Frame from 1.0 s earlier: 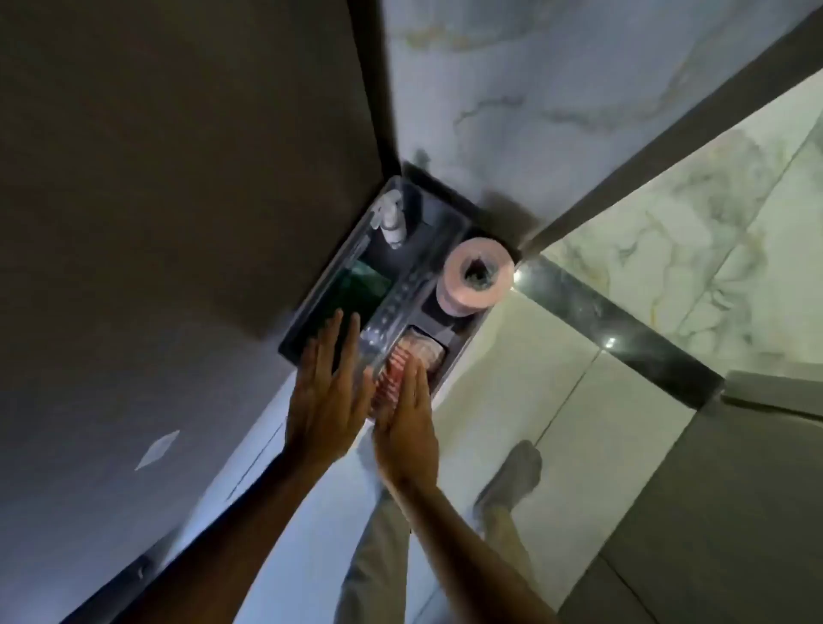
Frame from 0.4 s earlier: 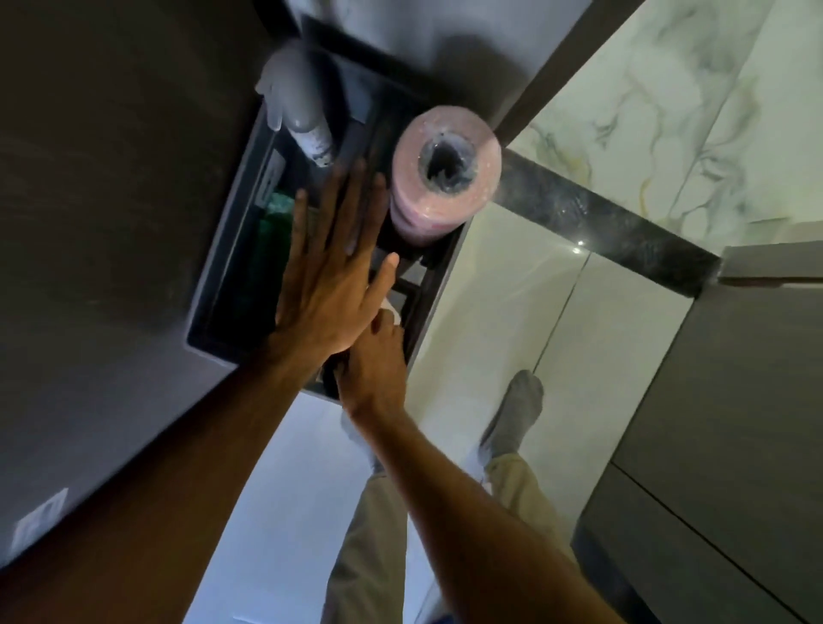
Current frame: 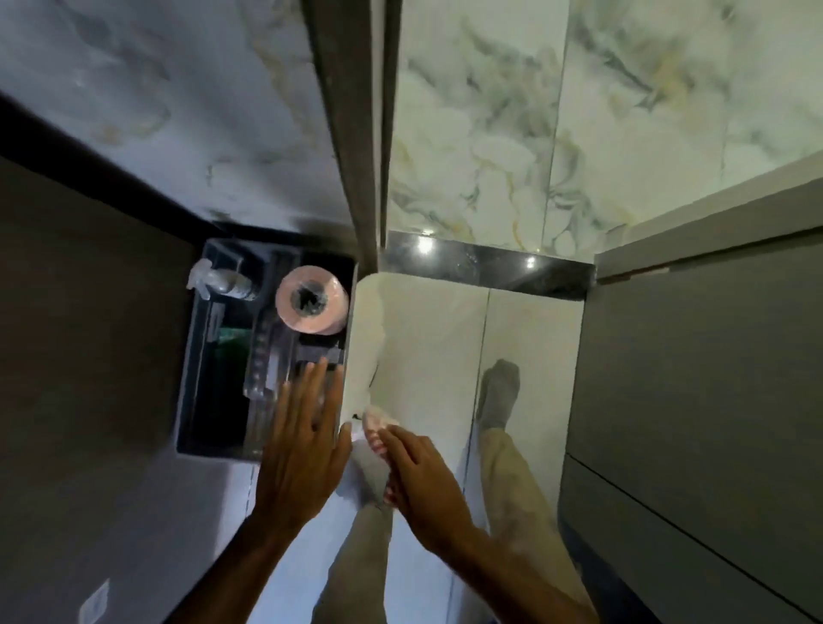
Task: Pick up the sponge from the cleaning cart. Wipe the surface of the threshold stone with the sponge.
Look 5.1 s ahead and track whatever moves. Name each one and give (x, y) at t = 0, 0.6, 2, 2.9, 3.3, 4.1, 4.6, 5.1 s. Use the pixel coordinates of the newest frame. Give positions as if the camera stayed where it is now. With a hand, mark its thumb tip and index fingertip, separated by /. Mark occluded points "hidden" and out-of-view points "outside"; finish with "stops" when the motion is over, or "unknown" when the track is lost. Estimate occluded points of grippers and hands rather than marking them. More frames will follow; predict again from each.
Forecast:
pink and white striped sponge cloth: (381, 437) (461, 270) (418, 243) (482, 264) (488, 257) (509, 296) (546, 298) (572, 290)
left hand: (346, 408)/(327, 371) (443, 316)/(428, 296) (411, 315)/(400, 292) (426, 309)/(419, 291) (430, 304)/(424, 282) (460, 305)/(454, 282) (487, 313)/(484, 288) (486, 313)/(485, 288)
right hand: (371, 471)/(376, 434) (457, 279)/(461, 267) (407, 258)/(412, 235) (466, 278)/(481, 259) (474, 267)/(488, 248) (499, 309)/(512, 288) (534, 307)/(551, 290) (558, 300)/(576, 282)

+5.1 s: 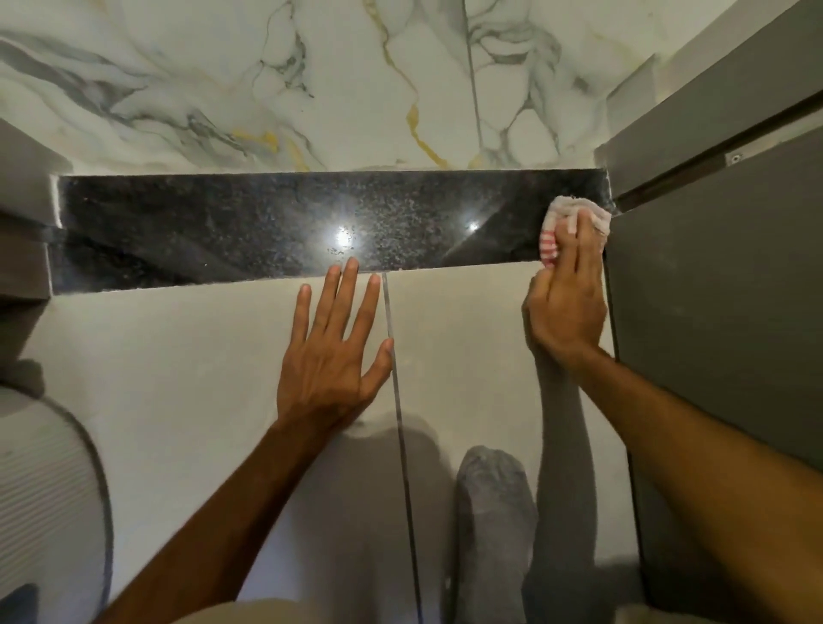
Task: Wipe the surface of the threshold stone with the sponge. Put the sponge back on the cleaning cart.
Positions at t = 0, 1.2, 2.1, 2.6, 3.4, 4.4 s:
pink and white striped sponge cloth: (575, 232) (431, 174) (306, 198) (205, 201) (166, 305) hidden
left hand: (388, 336)/(369, 273) (383, 332)/(358, 271) (218, 381)/(178, 334) (191, 400)/(142, 355) (194, 432)/(147, 387) unknown
right hand: (549, 262)/(583, 209) (410, 217)/(428, 165) (273, 233)/(290, 171) (180, 251)/(176, 181) (178, 373)/(141, 310) unknown

